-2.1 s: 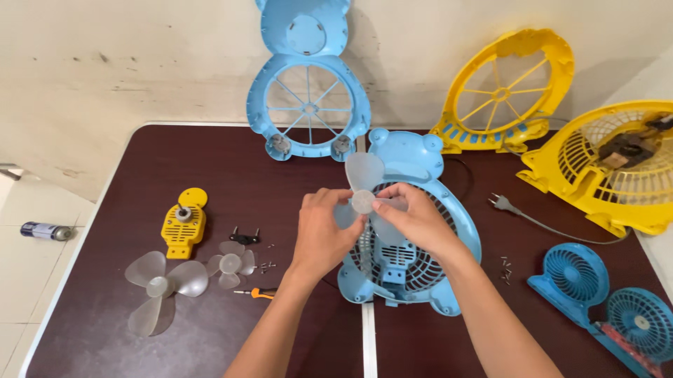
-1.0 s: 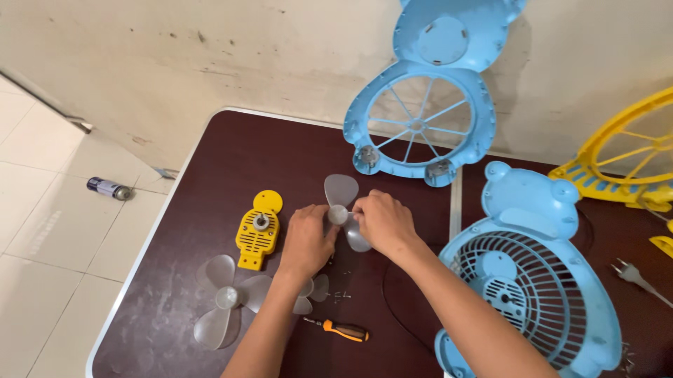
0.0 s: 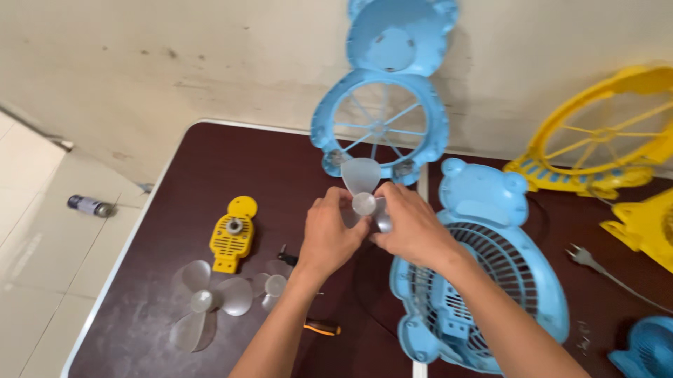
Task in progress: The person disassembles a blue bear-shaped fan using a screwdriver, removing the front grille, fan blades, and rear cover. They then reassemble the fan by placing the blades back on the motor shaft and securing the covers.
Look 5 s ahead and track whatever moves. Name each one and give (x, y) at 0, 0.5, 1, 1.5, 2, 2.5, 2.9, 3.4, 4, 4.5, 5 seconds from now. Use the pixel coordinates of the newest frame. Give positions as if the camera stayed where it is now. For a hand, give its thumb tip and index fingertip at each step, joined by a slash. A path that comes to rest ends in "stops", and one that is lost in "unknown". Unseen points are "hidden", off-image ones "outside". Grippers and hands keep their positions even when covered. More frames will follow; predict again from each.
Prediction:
translucent three-blade fan propeller: (364, 203) (592, 258) (620, 298) (609, 292) (602, 281) stops
orange and black screwdriver: (318, 328) (318, 328) (318, 328) (318, 328) (318, 328) (318, 328) (318, 328) (330, 325) (337, 317) (468, 293) (472, 279)
left hand: (368, 218)/(351, 198) (618, 292)/(598, 254) (631, 326)/(622, 290) (605, 312)/(605, 285) (671, 309)/outside (531, 283)/(539, 265) (437, 277)/(444, 258) (312, 320)/(328, 309) (319, 341)/(324, 323) (469, 328)/(462, 311) (482, 300)/(481, 287)
right hand: (373, 237)/(378, 199) (643, 277)/(630, 264) (665, 320)/(655, 305) (657, 310)/(651, 298) outside (555, 303)/(552, 285) (447, 309)/(447, 282) (341, 345)/(347, 319) (348, 335)/(348, 323) (477, 316)/(480, 288) (489, 301)/(491, 271)

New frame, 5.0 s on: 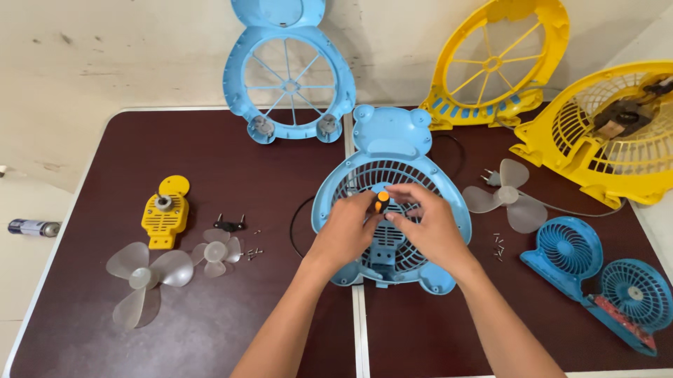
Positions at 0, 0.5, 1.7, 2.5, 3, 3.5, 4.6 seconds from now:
orange and black screwdriver: (379, 204) (370, 204) (375, 218) (375, 216) (370, 198) (374, 215) (378, 217)
left hand: (379, 216)/(378, 204) (374, 213)/(368, 207) (373, 225)/(373, 214) (370, 221)/(374, 212) (374, 205)/(373, 197) (373, 215)/(373, 209) (362, 223)/(371, 213)
right hand: (388, 216)/(386, 189) (384, 250)/(387, 199) (388, 259)/(385, 208) (386, 223)/(383, 206) (411, 211)/(391, 196) (411, 216)/(388, 200) (361, 221)/(378, 201)

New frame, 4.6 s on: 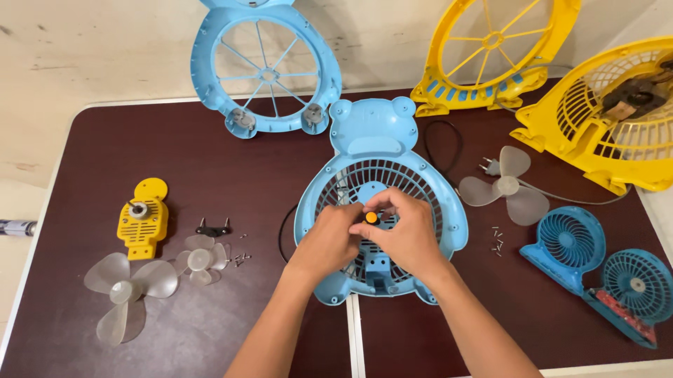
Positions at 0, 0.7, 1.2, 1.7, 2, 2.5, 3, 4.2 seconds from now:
left hand: (354, 231)/(364, 219) (361, 230)/(364, 200) (372, 221)/(387, 208) (378, 224)/(369, 215) (381, 228)/(363, 224) (378, 225)/(375, 215) (384, 230)/(385, 214) (381, 223)/(369, 214)
right hand: (353, 229)/(370, 207) (362, 230)/(358, 210) (377, 227)/(397, 199) (370, 229)/(381, 217) (373, 225)/(375, 210) (367, 235)/(369, 209) (370, 231)/(362, 215) (365, 232)/(374, 208)

